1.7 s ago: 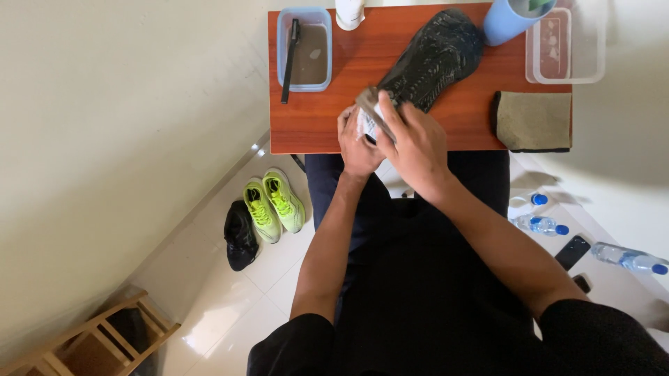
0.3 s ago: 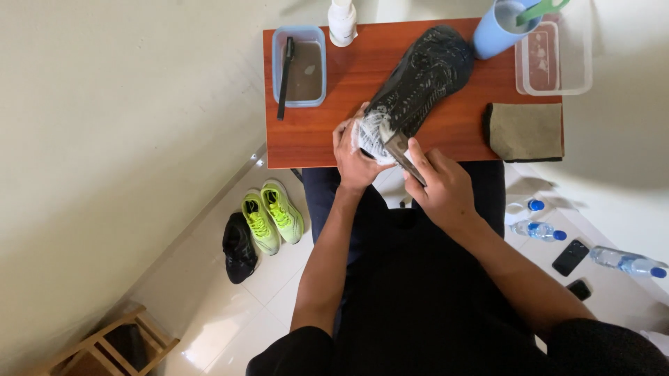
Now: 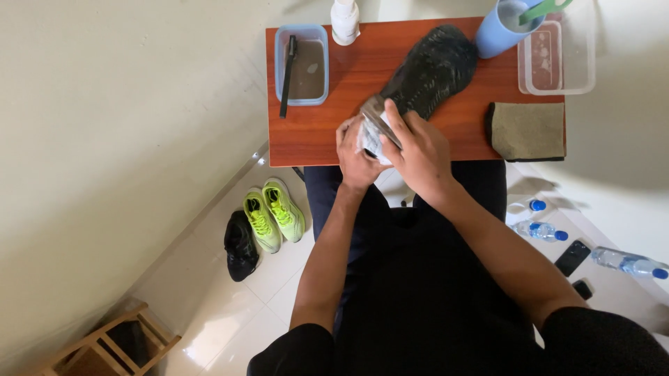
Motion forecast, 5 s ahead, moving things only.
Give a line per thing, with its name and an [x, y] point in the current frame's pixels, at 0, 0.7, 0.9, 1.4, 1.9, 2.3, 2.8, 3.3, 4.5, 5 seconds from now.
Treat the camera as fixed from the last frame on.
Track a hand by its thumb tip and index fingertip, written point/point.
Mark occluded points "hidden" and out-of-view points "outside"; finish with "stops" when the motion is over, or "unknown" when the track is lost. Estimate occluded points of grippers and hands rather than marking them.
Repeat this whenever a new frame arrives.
wooden scrub brush: [383, 124] [408, 158] [386, 124] [402, 158] [376, 124] [395, 150] [387, 130] [384, 162] [392, 137] [413, 163]
right hand: [386, 137]/[387, 103] [412, 171]/[413, 138] [388, 134]/[391, 101] [407, 170]/[404, 139] [379, 136]/[379, 104] [398, 161]/[399, 129] [391, 143]/[393, 112] [392, 172]/[381, 148] [397, 147]/[397, 117] [413, 172]/[418, 141]

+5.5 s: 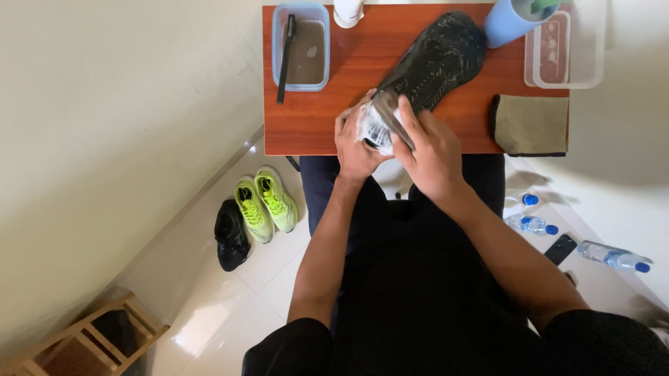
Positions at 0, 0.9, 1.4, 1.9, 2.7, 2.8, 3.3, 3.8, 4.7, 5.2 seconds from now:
wooden scrub brush: [392, 120] [412, 148] [377, 100] [400, 134] [401, 131] [388, 112] [412, 148] [394, 128] [405, 145] [371, 142]
left hand: [411, 148]/[374, 100] [410, 150]/[373, 99] [405, 148]/[368, 103] [410, 149]/[372, 95] [410, 150]/[373, 97] [404, 150]/[371, 104] [408, 153]/[374, 91] [404, 148]/[374, 93] [409, 149]/[377, 92] [398, 134]/[369, 88]
right hand: [395, 134]/[400, 97] [413, 161]/[417, 128] [381, 113]/[382, 79] [403, 148]/[405, 113] [402, 144]/[404, 109] [391, 123]/[393, 89] [412, 160]/[417, 127] [395, 143]/[401, 108] [407, 160]/[412, 126] [377, 154]/[370, 122]

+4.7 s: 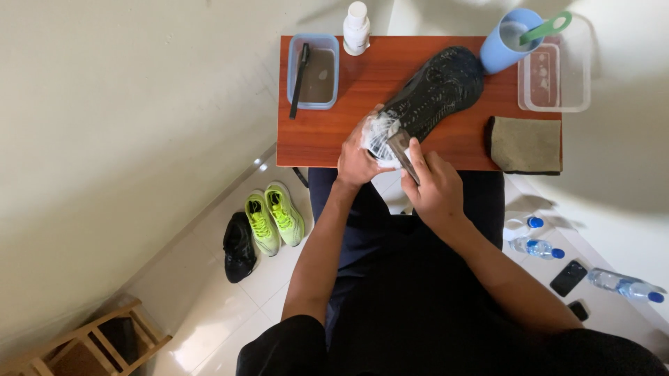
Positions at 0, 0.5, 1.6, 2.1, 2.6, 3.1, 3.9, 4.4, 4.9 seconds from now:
wooden scrub brush: [405, 157] [373, 153] [391, 163] [408, 150] [378, 164] [387, 175] [409, 168] [389, 132] [393, 130]
left hand: [409, 161]/[380, 110] [399, 149]/[374, 106] [404, 156]/[378, 110] [407, 163]/[379, 110] [399, 154]/[376, 110] [400, 153]/[376, 108] [408, 165]/[377, 111] stops
right hand: [406, 170]/[411, 139] [379, 164]/[373, 134] [398, 175]/[393, 149] [408, 163]/[413, 133] [384, 172]/[376, 145] [397, 183]/[388, 160] [412, 180]/[415, 151] [392, 145]/[395, 112] [395, 144]/[400, 110]

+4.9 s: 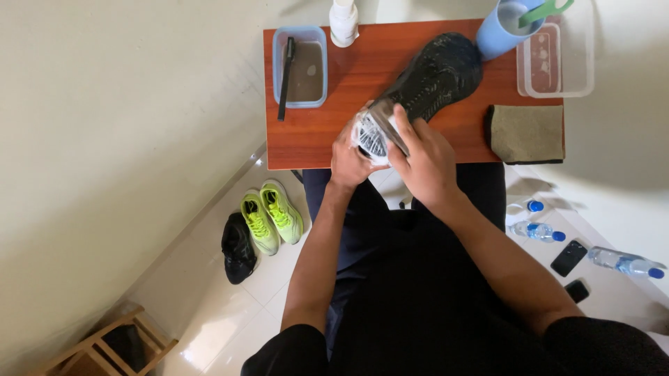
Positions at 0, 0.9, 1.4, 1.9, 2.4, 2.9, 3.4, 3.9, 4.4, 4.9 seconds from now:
wooden scrub brush: [389, 127] [387, 119] [401, 153] [372, 135] [387, 143] [405, 145] [418, 129] [393, 147] [382, 135] [400, 137]
left hand: [404, 163]/[368, 107] [405, 151]/[371, 102] [407, 158]/[374, 98] [400, 149]/[370, 101] [403, 159]/[374, 99] [407, 160]/[375, 99] [406, 158]/[372, 98] [406, 155]/[373, 99] [402, 153]/[375, 102] [407, 157]/[372, 98]
right hand: [391, 141]/[395, 106] [390, 133]/[394, 98] [406, 166]/[405, 134] [374, 148]/[374, 115] [391, 156]/[388, 126] [407, 157]/[411, 126] [415, 142]/[426, 109] [394, 159]/[393, 127] [386, 149]/[388, 120] [402, 150]/[405, 120]

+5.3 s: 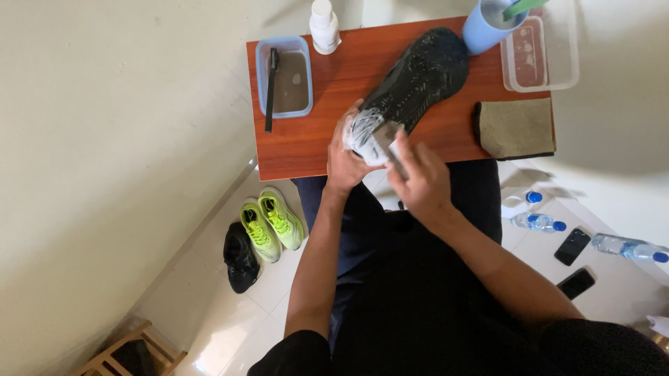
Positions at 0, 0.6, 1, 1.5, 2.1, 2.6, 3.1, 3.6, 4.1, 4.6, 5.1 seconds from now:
wooden scrub brush: [392, 149] [404, 128] [383, 155] [371, 139] [388, 150] [395, 130] [375, 132] [365, 169] [404, 145] [363, 142] [351, 141]
left hand: [393, 163]/[357, 107] [394, 159]/[356, 114] [392, 161]/[358, 111] [393, 158]/[357, 111] [393, 168]/[360, 113] [392, 161]/[355, 113] [390, 160]/[356, 110] [383, 167]/[352, 110] [390, 159]/[347, 108] [385, 152]/[352, 110] [370, 143]/[342, 103]
right hand: [390, 165]/[392, 136] [404, 141]/[413, 108] [385, 169]/[383, 137] [372, 152]/[371, 121] [387, 163]/[391, 130] [391, 143]/[402, 106] [378, 144]/[379, 114] [371, 176]/[359, 152] [403, 156]/[410, 127] [367, 157]/[364, 129] [357, 155]/[350, 126]

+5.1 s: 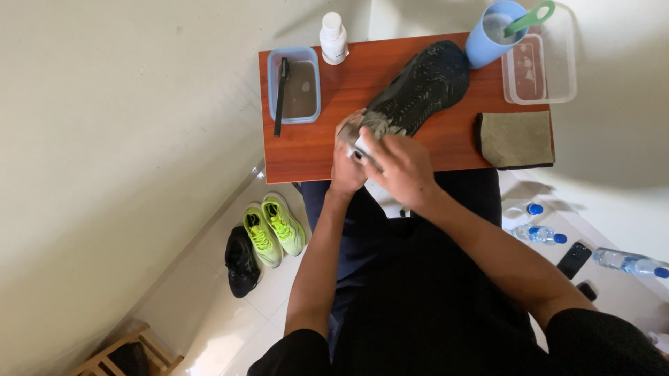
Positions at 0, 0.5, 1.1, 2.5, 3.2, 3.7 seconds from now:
wooden scrub brush: [360, 145] [369, 152] [399, 141] [377, 130] [392, 142] [399, 158]
left hand: [378, 148]/[352, 109] [393, 160]/[364, 117] [399, 163]/[362, 114] [396, 163]/[366, 119] [395, 162]/[362, 115] [395, 163]/[361, 112]
right hand: [364, 159]/[360, 130] [375, 160]/[372, 134] [402, 152]/[407, 121] [380, 141]/[384, 109] [394, 154]/[399, 122] [399, 169]/[403, 137]

